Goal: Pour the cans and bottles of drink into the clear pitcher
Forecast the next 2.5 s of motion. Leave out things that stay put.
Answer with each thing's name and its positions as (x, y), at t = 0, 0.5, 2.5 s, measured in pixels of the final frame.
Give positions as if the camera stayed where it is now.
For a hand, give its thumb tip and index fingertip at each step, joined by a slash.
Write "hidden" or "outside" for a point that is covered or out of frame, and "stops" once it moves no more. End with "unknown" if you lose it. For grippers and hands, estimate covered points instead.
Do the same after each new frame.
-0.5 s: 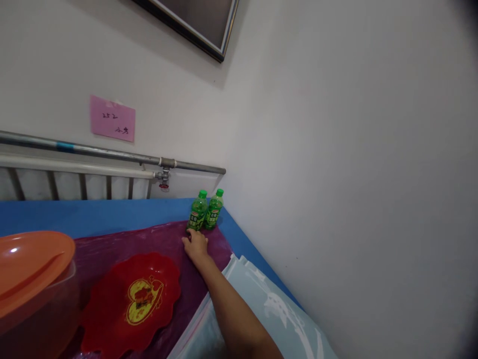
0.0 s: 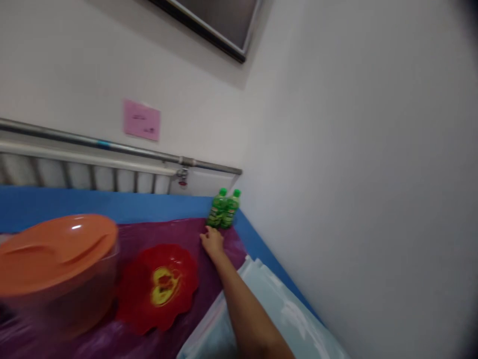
clear bottle with white and orange label: hidden outside (167, 267)
right hand: (206, 229)/(210, 225) (191, 230)/(193, 223) (145, 300)/(162, 244)

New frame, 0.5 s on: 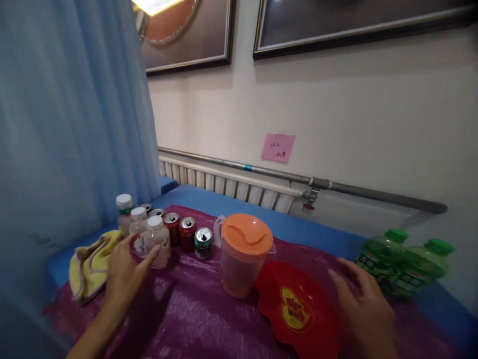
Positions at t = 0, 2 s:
clear bottle with white and orange label: (158, 244) (301, 294)
left hand: (158, 243)/(140, 234) (213, 268)/(209, 263)
right hand: (336, 269)/(334, 261) (291, 313)/(301, 267)

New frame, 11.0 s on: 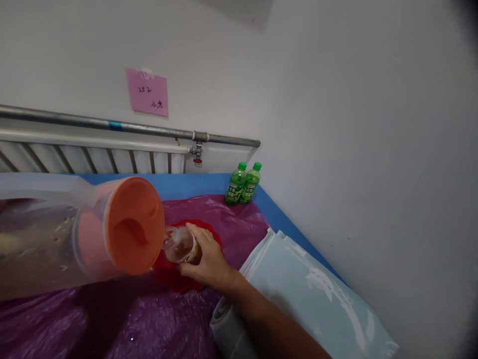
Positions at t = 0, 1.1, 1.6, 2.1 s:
clear bottle with white and orange label: (183, 246) (202, 236) (197, 238) (198, 236)
right hand: (178, 269)/(182, 224) (197, 248)/(202, 214) (191, 251)/(199, 216) (190, 251)/(198, 216)

